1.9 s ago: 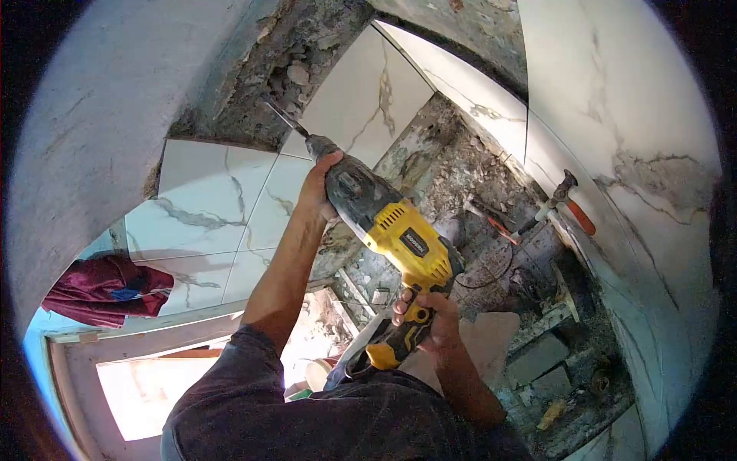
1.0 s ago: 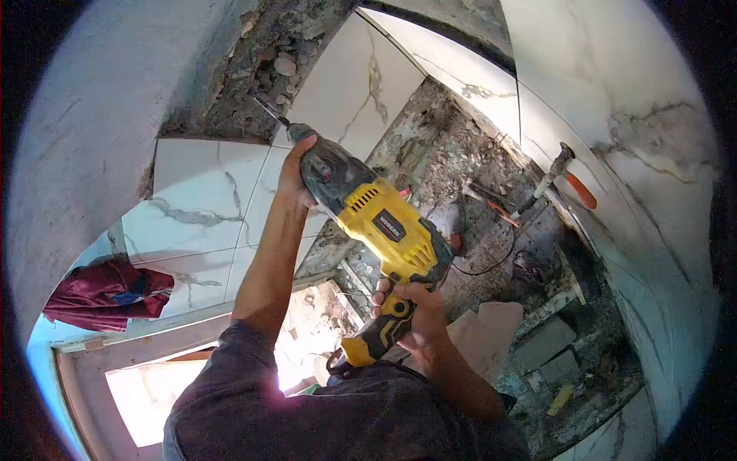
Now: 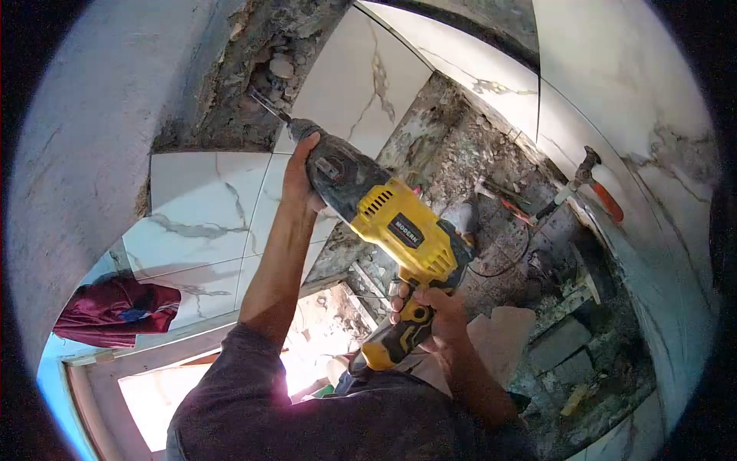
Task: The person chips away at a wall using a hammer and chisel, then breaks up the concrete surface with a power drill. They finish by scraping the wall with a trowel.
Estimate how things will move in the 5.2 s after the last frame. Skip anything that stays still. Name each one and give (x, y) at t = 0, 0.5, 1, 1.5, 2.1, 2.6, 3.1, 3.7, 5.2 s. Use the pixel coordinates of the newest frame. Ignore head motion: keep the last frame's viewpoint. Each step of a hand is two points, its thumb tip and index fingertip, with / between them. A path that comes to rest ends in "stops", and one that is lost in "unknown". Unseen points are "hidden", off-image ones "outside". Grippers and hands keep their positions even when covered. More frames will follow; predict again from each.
yellow and black hammer drill: (385, 212) (399, 222) (364, 183) (420, 213) (386, 183) (411, 221) (399, 214) (342, 172) (341, 183)
left hand: (317, 135)/(331, 138) (326, 126)/(345, 132) (308, 111)/(326, 115) (342, 125)/(357, 132) (318, 107)/(334, 111) (332, 131)/(347, 136) (326, 119)/(343, 124) (291, 93)/(310, 95) (281, 106)/(319, 101)
right hand: (418, 294)/(412, 274) (424, 313)/(418, 290) (393, 269)/(389, 253) (451, 295)/(439, 274) (413, 270)/(409, 251) (442, 307)/(428, 285) (422, 304)/(415, 284) (363, 282)/(361, 272) (358, 293)/(384, 267)

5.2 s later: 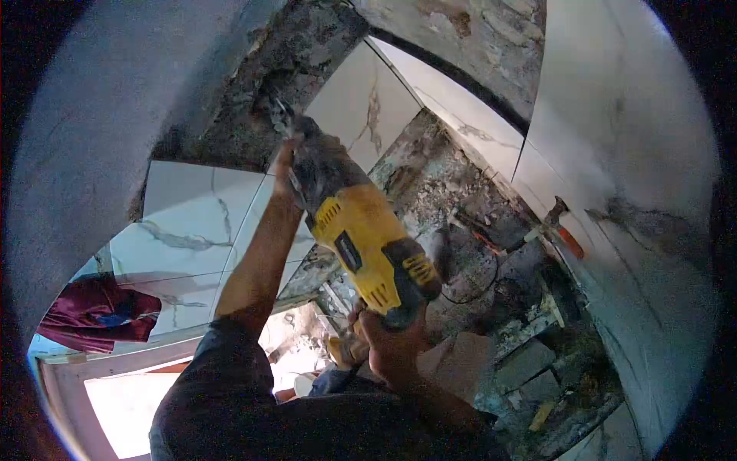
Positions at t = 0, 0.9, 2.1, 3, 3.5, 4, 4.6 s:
yellow and black hammer drill: (348, 219) (367, 224) (386, 229) (365, 210) (375, 230) (364, 196) (349, 193)
left hand: (295, 138)/(330, 138) (322, 130)/(338, 136) (331, 125)/(356, 131) (302, 117)/(349, 112) (303, 126)/(350, 125) (305, 110)/(341, 113) (299, 109)/(335, 111)
right hand: (358, 316)/(379, 294) (374, 316)/(384, 295) (393, 320)/(404, 300) (378, 309)/(409, 260) (400, 341)/(416, 313) (386, 297)/(400, 275) (373, 300)/(400, 271)

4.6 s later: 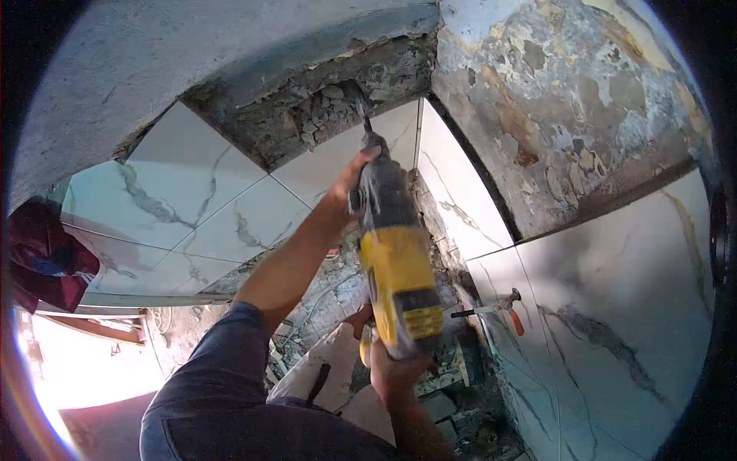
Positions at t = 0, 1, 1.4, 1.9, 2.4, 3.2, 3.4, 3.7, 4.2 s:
yellow and black hammer drill: (393, 248) (391, 399) (371, 364) (345, 321) (340, 288) (351, 289) stops
wooden-handled trowel: hidden hidden hidden hidden (321, 367) (318, 388) (314, 388) (288, 398) (318, 316)
left hand: (377, 150)/(401, 168) (328, 350)/(352, 356) (319, 337)/(329, 337) (306, 312)/(313, 315) (306, 290)/(312, 292) (331, 391)/(329, 400) (329, 393)/(330, 400) (304, 407)/(310, 410) (254, 370)/(253, 360)
right hand: (374, 339)/(408, 321) (411, 459)/(424, 445) (384, 398)/(396, 391) (356, 331)/(364, 328) (352, 297)/(363, 291) (357, 318)/(362, 307) (352, 331)/(356, 320) (340, 371)/(341, 370) (328, 350)/(342, 341)

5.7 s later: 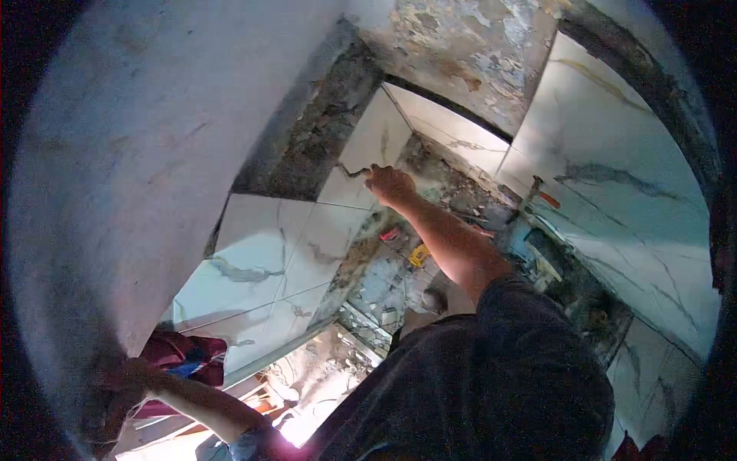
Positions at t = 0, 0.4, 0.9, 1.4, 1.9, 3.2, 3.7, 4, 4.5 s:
wooden-handled trowel: (343, 169) (341, 178) (333, 177) (335, 170) (345, 171) (342, 161) (357, 153) (365, 160) (354, 176)
right hand: (370, 184)/(374, 175) (355, 195)/(361, 187) (347, 194)/(347, 187) (347, 190)/(349, 182) (353, 192)/(354, 185) (362, 173)/(364, 171) (383, 171)/(380, 166) (389, 181)/(387, 173) (379, 190)/(384, 183)

